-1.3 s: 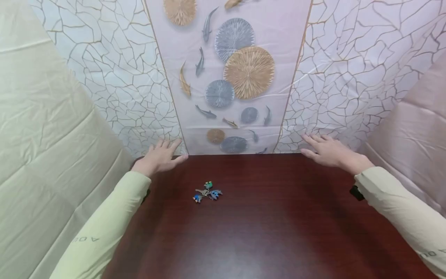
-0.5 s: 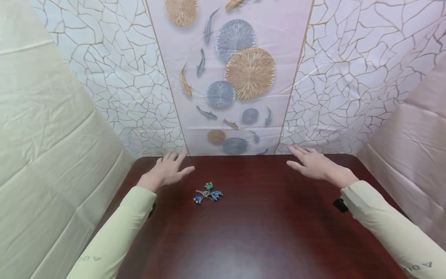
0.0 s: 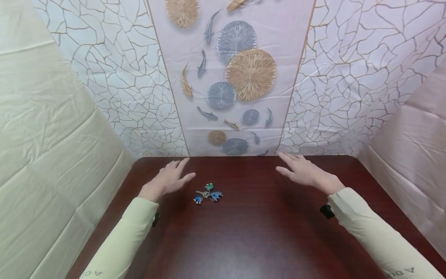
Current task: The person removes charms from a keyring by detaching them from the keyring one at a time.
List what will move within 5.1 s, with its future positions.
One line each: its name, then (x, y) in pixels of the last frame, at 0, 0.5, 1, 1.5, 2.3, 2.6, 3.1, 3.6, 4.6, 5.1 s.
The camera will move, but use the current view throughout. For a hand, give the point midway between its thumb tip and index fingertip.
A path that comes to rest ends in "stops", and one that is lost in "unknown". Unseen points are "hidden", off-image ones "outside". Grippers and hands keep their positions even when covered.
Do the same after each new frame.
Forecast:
keyring with key and colorful charms: (205, 195) (205, 195) (205, 195) (205, 195) (208, 192) (209, 192) (211, 196) (215, 202) (228, 193) (240, 191)
right hand: (281, 159) (263, 162) (242, 173) (230, 185) (218, 198) (217, 199) (219, 198) (220, 197) (238, 188) (248, 182)

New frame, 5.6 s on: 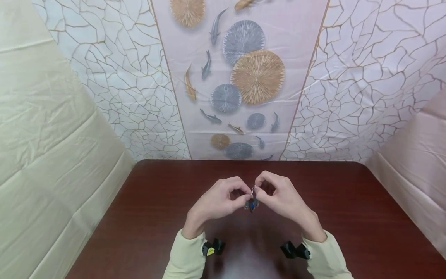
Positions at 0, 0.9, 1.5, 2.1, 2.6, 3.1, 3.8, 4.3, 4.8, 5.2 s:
keyring with key and colorful charms: (252, 201) (257, 197) (258, 191) (256, 192) (259, 194) (257, 197) (256, 190) (258, 197) (255, 199) (253, 194)
left hand: (254, 196) (256, 196) (254, 193) (257, 188) (258, 190) (256, 192) (256, 189) (262, 182) (258, 183) (256, 179)
right hand: (261, 188) (263, 185) (266, 183) (263, 185) (264, 184) (262, 184) (263, 184) (268, 181) (261, 184) (262, 183)

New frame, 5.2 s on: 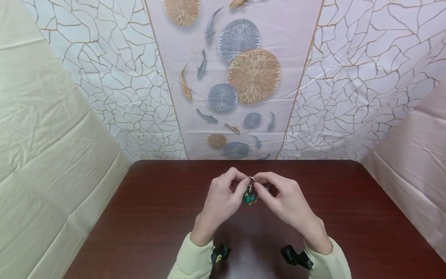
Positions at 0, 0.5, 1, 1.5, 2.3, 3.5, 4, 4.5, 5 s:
keyring with key and colorful charms: (250, 194) (250, 195) (249, 200) (249, 200) (249, 200) (249, 201) (250, 201) (251, 203) (247, 202)
right hand: (259, 182) (257, 188) (254, 192) (254, 192) (255, 193) (255, 194) (257, 193) stops

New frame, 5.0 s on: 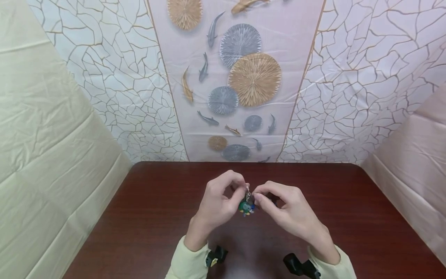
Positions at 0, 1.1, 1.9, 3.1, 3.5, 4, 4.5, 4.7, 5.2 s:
right hand: (258, 197) (285, 199) (310, 205) (321, 218) (318, 211) (307, 201) (290, 197) (281, 196) (264, 201)

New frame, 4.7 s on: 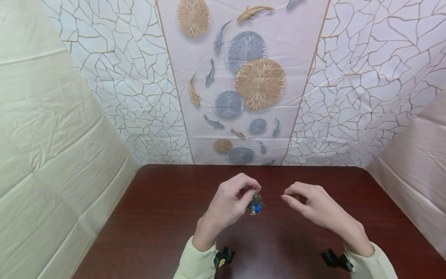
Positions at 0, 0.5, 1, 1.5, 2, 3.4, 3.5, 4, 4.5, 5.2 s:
keyring with key and colorful charms: (256, 204) (256, 204) (258, 205) (257, 205) (261, 205) (264, 207) (264, 207) (264, 205) stops
right hand: (287, 197) (270, 201) (268, 200) (267, 206) (270, 199) (273, 199) stops

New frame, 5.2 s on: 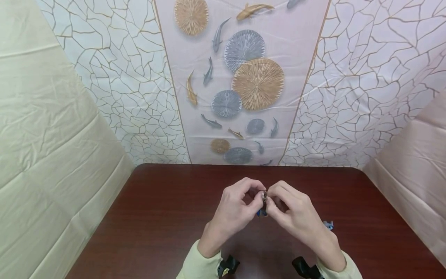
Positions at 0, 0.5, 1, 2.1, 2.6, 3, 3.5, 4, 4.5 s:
keyring with key and colorful charms: (263, 205) (264, 206) (262, 208) (260, 208) (259, 205) (259, 204) (261, 211) (259, 212) (258, 214)
left hand: (267, 191) (267, 193) (265, 194) (263, 194) (262, 190) (263, 189) (265, 197) (261, 198) (259, 199)
right hand: (272, 199) (271, 197) (270, 195) (270, 198) (269, 201) (266, 200) (269, 203) (266, 205) (265, 205)

